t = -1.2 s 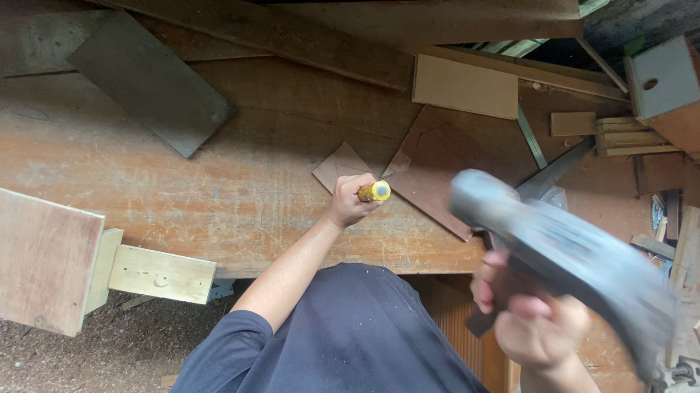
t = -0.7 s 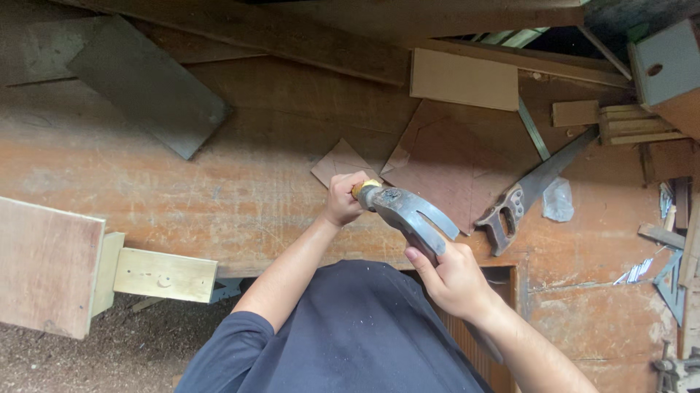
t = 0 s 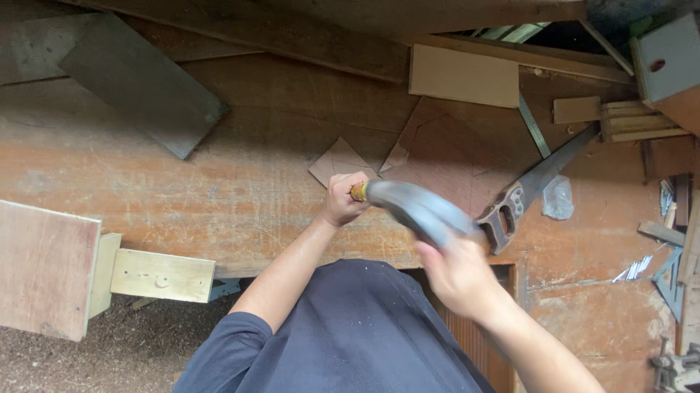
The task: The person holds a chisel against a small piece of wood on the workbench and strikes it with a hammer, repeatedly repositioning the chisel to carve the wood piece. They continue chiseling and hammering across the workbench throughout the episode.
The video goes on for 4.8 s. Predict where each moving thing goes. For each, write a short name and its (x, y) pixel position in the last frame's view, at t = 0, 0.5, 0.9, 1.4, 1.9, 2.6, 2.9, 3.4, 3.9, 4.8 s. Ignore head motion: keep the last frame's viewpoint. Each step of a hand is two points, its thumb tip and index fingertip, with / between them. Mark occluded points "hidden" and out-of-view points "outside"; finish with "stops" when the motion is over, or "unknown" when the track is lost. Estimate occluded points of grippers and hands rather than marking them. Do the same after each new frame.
claw hammer with dark wooden handle: (435, 235) (450, 237) (471, 247) (416, 201) (375, 212) (369, 215) (368, 214) (368, 214) (366, 216) (374, 213)
yellow-handled chisel: (358, 192) (359, 193) (362, 192) (349, 194) (326, 204) (273, 197) (241, 174) (308, 185) (287, 204) (333, 211)
left hand: (378, 195)/(368, 191) (379, 196)/(367, 192) (381, 194)/(370, 191) (372, 193)/(356, 196) (351, 197)/(341, 203) (284, 181)/(278, 195) (244, 154)/(240, 161) (329, 185)/(314, 177) (305, 192)/(304, 202) (357, 209)/(345, 211)
right hand: (429, 249)/(425, 248) (438, 259)/(425, 232) (450, 265)/(439, 251) (404, 214)/(408, 223) (370, 224)/(377, 226) (366, 227)/(370, 231) (365, 227)/(371, 231) (365, 227)/(370, 229) (364, 229)/(368, 229) (370, 227)/(373, 230)

